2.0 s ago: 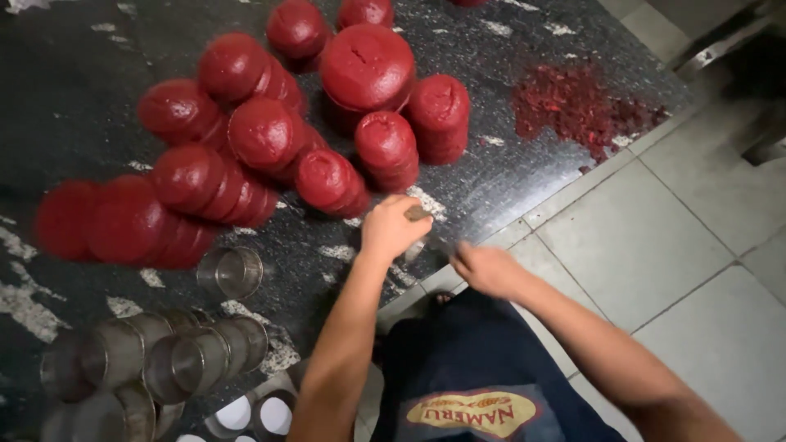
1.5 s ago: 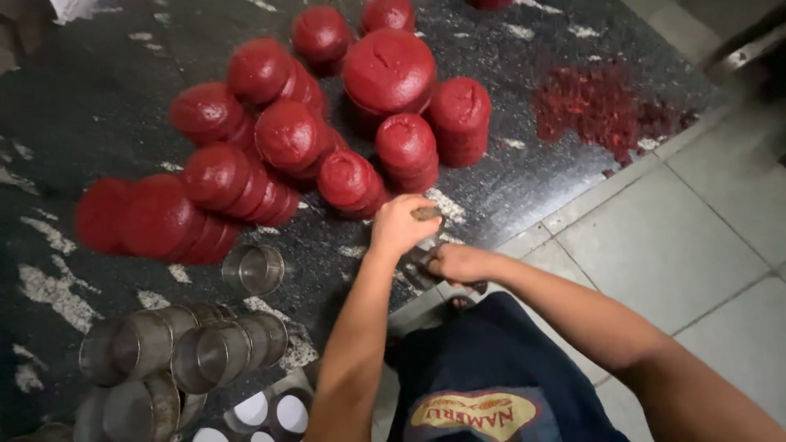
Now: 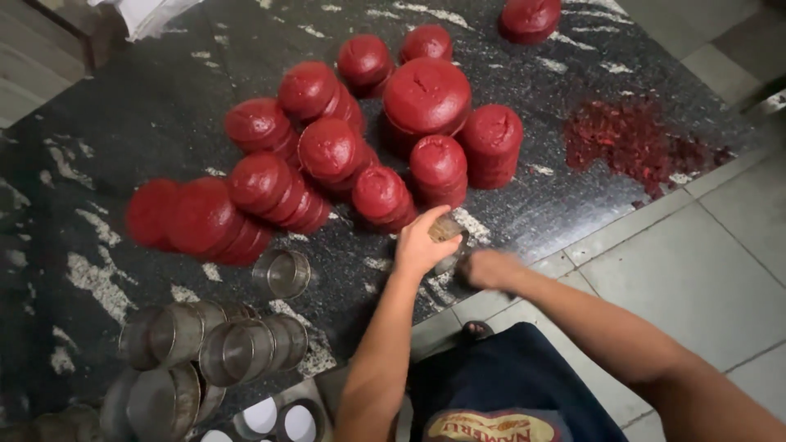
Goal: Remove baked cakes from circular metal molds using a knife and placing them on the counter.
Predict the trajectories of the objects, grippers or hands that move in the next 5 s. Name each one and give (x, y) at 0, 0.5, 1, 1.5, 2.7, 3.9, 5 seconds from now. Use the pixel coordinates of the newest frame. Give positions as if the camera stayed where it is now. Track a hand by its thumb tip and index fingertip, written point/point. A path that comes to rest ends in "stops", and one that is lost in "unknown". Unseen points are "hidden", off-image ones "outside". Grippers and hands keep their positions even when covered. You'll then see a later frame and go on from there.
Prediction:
small round metal cake mold: (446, 239) (432, 255) (432, 249) (434, 254) (423, 252) stops
black-handled knife: (464, 265) (458, 259) (462, 272) (451, 284) (449, 262) (449, 276) (453, 282)
left hand: (458, 238)/(447, 209) (445, 253)/(429, 233) (443, 247)/(428, 231) (445, 246)/(428, 229) (435, 251)/(415, 234) (434, 250)/(422, 228) (431, 251)/(419, 229)

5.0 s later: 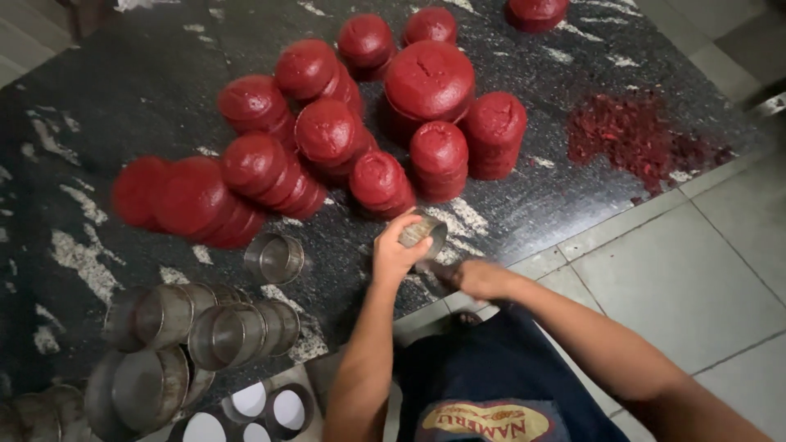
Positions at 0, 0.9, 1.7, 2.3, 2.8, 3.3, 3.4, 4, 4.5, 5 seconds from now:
right hand: (450, 274)/(464, 284) (448, 271)/(452, 277) (431, 265)/(443, 273) (433, 258)/(446, 266) (441, 271)/(452, 278) (442, 270)/(451, 281) (439, 268)/(450, 278) (435, 270)/(445, 278) (432, 267)/(446, 281) (429, 266)/(443, 277)

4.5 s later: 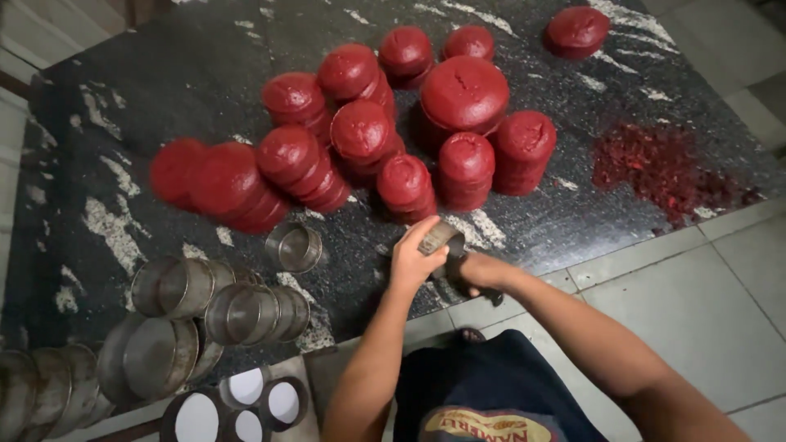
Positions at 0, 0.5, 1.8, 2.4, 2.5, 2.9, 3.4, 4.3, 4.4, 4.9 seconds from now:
black-handled knife: (464, 276) (464, 279) (468, 270) (467, 275) (466, 264) (460, 271) (465, 280) (462, 276) (465, 270) (455, 292)
left hand: (445, 252)/(436, 224) (443, 247)/(428, 227) (446, 248)/(433, 226) (445, 246)/(432, 225) (445, 245)/(433, 225) (447, 246)/(436, 224) (440, 252)/(427, 226) (439, 253)/(426, 232) (441, 253)/(428, 229) (440, 257)/(425, 238)
right hand: (449, 274)/(461, 288) (446, 271)/(459, 284) (447, 259)/(462, 271) (453, 268)/(464, 278) (449, 270)/(459, 281) (448, 270)/(465, 282) (452, 271)/(466, 282) (441, 272)/(454, 281) (442, 271)/(454, 281) (449, 289)/(460, 294)

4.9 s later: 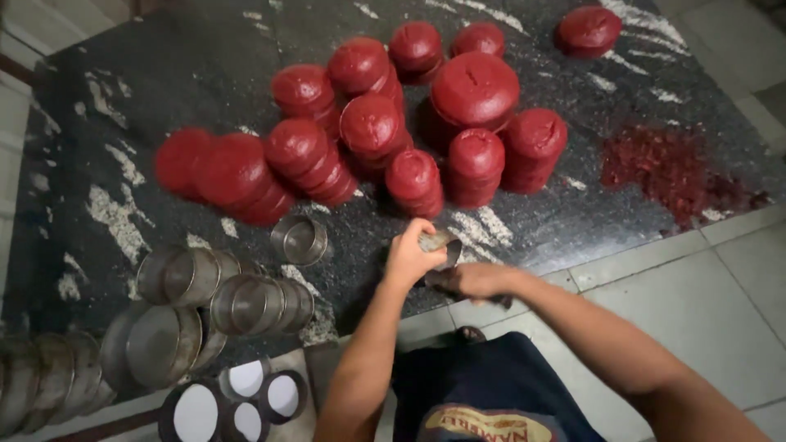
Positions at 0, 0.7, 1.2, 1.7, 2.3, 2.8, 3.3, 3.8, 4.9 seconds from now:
small round metal cake mold: (438, 248) (436, 244) (440, 245) (439, 242) (439, 245) (433, 251) (419, 238) (424, 232) (438, 241)
black-handled knife: (459, 286) (461, 259) (465, 265) (469, 283) (466, 286) (461, 266) (446, 278) (490, 290) (533, 244)
left hand: (446, 251)/(432, 231) (444, 248)/(432, 227) (450, 243)/(439, 223) (442, 251)/(430, 224) (443, 254)/(428, 221) (442, 257)/(424, 236) (421, 239)/(405, 224) (427, 244)/(410, 224) (448, 277)/(455, 243)
right hand: (454, 283)/(465, 289) (455, 273)/(467, 274) (452, 273)/(465, 281) (451, 270)/(463, 279) (449, 273)/(462, 283) (444, 278)/(458, 283) (454, 298)/(437, 263) (494, 297)/(476, 280) (526, 267)/(535, 247)

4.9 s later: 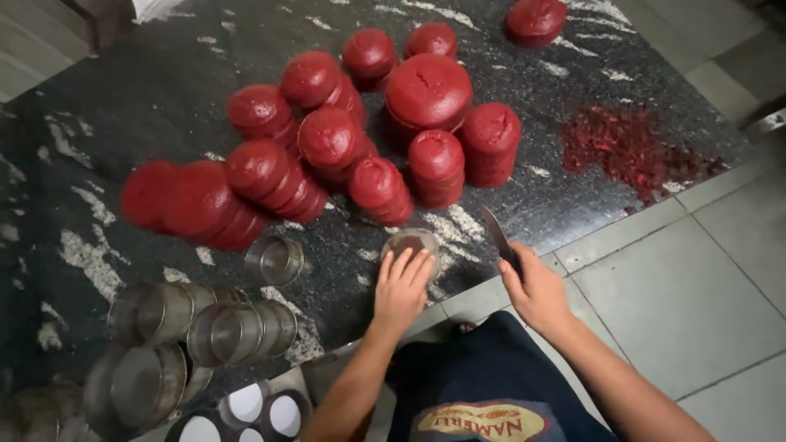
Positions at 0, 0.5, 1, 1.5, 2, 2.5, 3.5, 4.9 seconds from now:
small round metal cake mold: (411, 252) (425, 257) (434, 262) (440, 268) (439, 262) (447, 263) (439, 290) (439, 272)
black-handled knife: (504, 246) (472, 300) (462, 281) (466, 295) (467, 289) (465, 295) (461, 312) (464, 296)
left hand: (426, 286)/(427, 252) (417, 274)/(397, 252) (423, 275)/(412, 247) (427, 277)/(414, 249) (432, 276)/(416, 254) (437, 276)/(422, 249) (435, 281)/(424, 247) (435, 275)/(429, 247)
right hand: (499, 269)/(506, 248) (458, 287)/(451, 279) (459, 298)/(441, 258) (463, 300)/(444, 255) (463, 299)/(448, 257) (466, 303)/(451, 256) (463, 323)/(441, 276) (474, 311)/(438, 283)

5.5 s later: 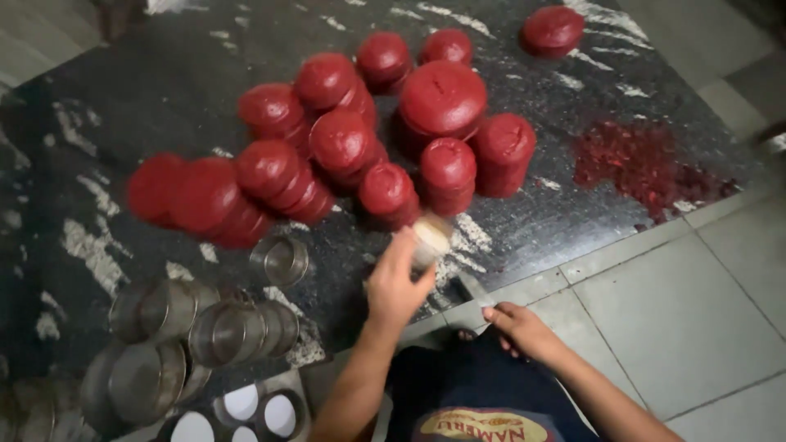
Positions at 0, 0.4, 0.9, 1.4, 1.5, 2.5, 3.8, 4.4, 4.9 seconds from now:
small round metal cake mold: (429, 242) (429, 256) (434, 256) (419, 240) (403, 243) (415, 275) (423, 299) (438, 319) (408, 270)
black-handled knife: (486, 306) (507, 279) (477, 269) (453, 283) (463, 316) (477, 286) (460, 323) (489, 284) (491, 304)
left hand: (427, 269)/(412, 236) (431, 285)/(417, 252) (431, 287)/(407, 242) (420, 271)/(394, 235) (411, 271)/(382, 235) (415, 299)/(400, 255) (395, 269)/(411, 258) (427, 274)/(436, 266) (418, 266)/(424, 234)
right hand: (487, 310)/(488, 324) (501, 291)/(493, 289) (473, 288)/(471, 259) (477, 320)/(457, 281) (489, 332)/(466, 294) (482, 308)/(480, 285) (478, 332)/(481, 321) (490, 292)/(498, 294) (503, 308)/(496, 311)

